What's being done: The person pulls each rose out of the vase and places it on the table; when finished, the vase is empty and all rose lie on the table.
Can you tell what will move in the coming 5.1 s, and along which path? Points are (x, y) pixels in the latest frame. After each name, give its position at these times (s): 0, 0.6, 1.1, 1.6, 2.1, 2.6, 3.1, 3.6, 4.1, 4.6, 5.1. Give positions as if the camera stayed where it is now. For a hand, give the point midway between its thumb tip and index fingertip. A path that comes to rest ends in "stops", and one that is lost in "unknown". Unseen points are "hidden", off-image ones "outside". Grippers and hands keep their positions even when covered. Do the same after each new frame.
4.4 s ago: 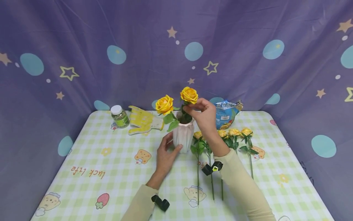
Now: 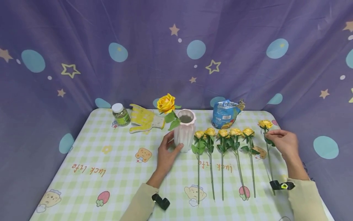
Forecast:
yellow rose with stem: (265, 125) (259, 132) stops
right hand: (261, 135) (259, 140) (258, 141) (260, 138) (259, 133) (247, 129) (232, 126) (212, 127) (192, 124) (180, 117) (173, 118)

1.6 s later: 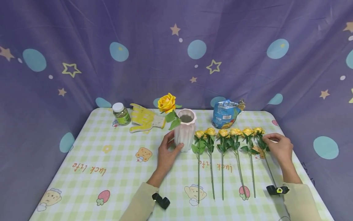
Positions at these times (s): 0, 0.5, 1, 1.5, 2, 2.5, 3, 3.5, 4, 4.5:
yellow rose with stem: (167, 103) (167, 103) (167, 103) (167, 103) (167, 103) (167, 103) (167, 103) (166, 100) (166, 101) (173, 98)
right hand: (261, 138) (259, 133) (248, 129) (233, 126) (213, 127) (193, 123) (181, 117) (174, 118) (174, 117) (178, 112)

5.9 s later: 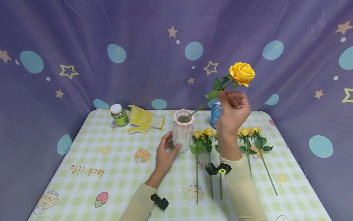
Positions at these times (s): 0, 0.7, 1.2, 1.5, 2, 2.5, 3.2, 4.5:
yellow rose with stem: (242, 74) (265, 74) (278, 71) (277, 72) (259, 81) (243, 105) (270, 116) (267, 130)
right hand: (219, 95) (237, 93) (248, 91) (250, 92) (245, 103) (241, 124) (272, 133) (273, 145)

